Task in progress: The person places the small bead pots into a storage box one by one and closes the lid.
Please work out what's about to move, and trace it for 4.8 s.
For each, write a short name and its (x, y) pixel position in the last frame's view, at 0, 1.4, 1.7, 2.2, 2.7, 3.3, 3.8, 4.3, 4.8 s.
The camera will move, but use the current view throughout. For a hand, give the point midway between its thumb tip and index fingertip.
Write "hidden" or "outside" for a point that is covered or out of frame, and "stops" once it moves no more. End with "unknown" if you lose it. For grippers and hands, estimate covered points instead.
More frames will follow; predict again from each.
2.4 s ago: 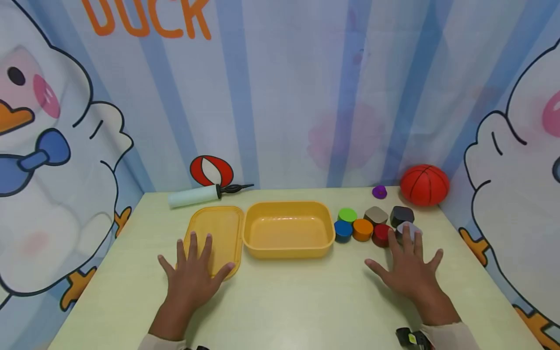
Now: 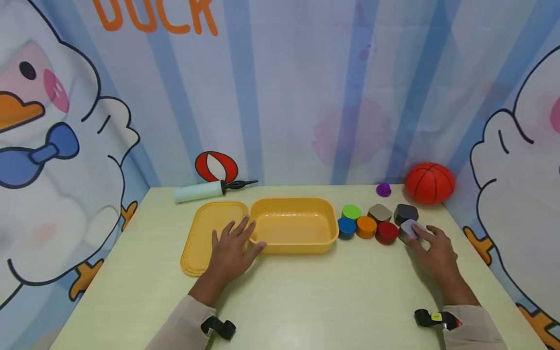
lavender-lidded square bead pot: (410, 230) (413, 228) (415, 222) (406, 216) (392, 213) (368, 206) (348, 202) (333, 201) (316, 202)
right hand: (402, 226) (405, 224) (406, 220) (401, 213) (387, 210) (365, 204) (348, 201) (333, 201) (317, 201)

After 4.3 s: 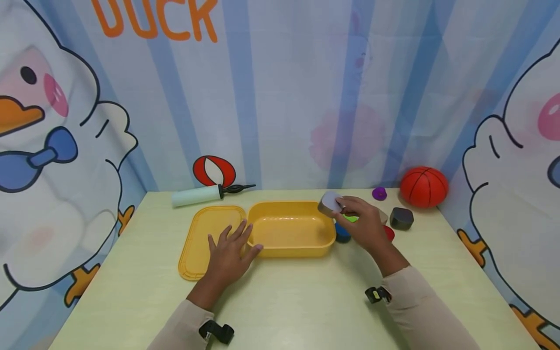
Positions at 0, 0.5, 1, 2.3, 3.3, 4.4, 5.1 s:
lavender-lidded square bead pot: (330, 204) (314, 205) (298, 209) (269, 222) (261, 223) stops
right hand: (330, 204) (315, 204) (300, 208) (273, 217) (266, 218) (266, 218) (281, 215)

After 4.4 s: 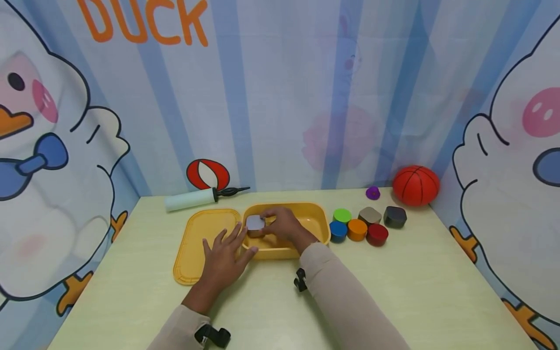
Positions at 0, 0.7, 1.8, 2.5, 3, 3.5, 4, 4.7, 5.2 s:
right hand: (261, 220) (275, 217) (318, 210) (361, 208) (376, 208) (384, 213) stops

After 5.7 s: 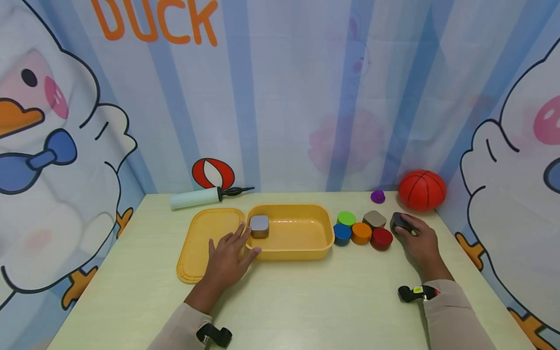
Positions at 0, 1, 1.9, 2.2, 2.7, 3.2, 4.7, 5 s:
dark grey square bead pot: (401, 223) (398, 212) (349, 211) (335, 211) (314, 216) (294, 223) (273, 239) (270, 239)
right hand: (390, 216) (389, 207) (344, 208) (331, 209) (313, 213) (294, 219) (275, 234) (274, 234)

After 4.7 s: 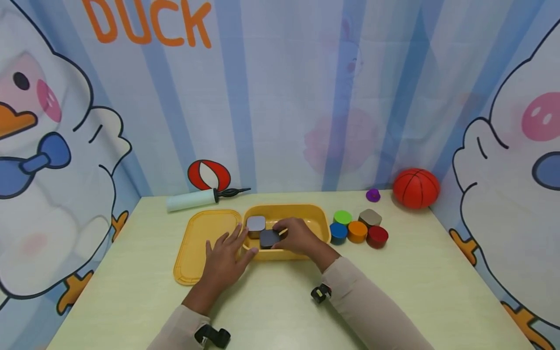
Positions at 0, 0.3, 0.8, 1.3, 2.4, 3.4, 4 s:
dark grey square bead pot: (270, 239) (267, 239) (263, 240) (258, 240) stops
right hand: (272, 234) (271, 234) (268, 236) (265, 234) (271, 227) (305, 217) (332, 215)

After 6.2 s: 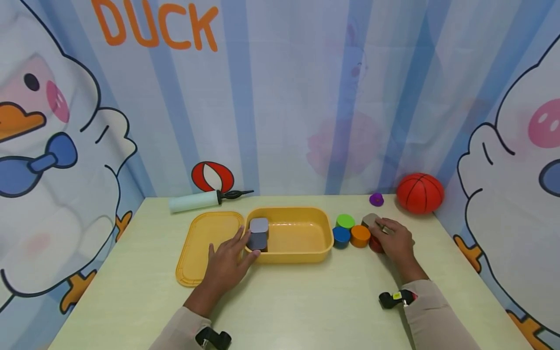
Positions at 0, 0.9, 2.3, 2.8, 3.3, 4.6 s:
beige square bead pot: (371, 222) (373, 219) (358, 209) (339, 209) (320, 210) (285, 221)
right hand: (366, 218) (368, 216) (357, 209) (338, 209) (321, 210) (287, 217)

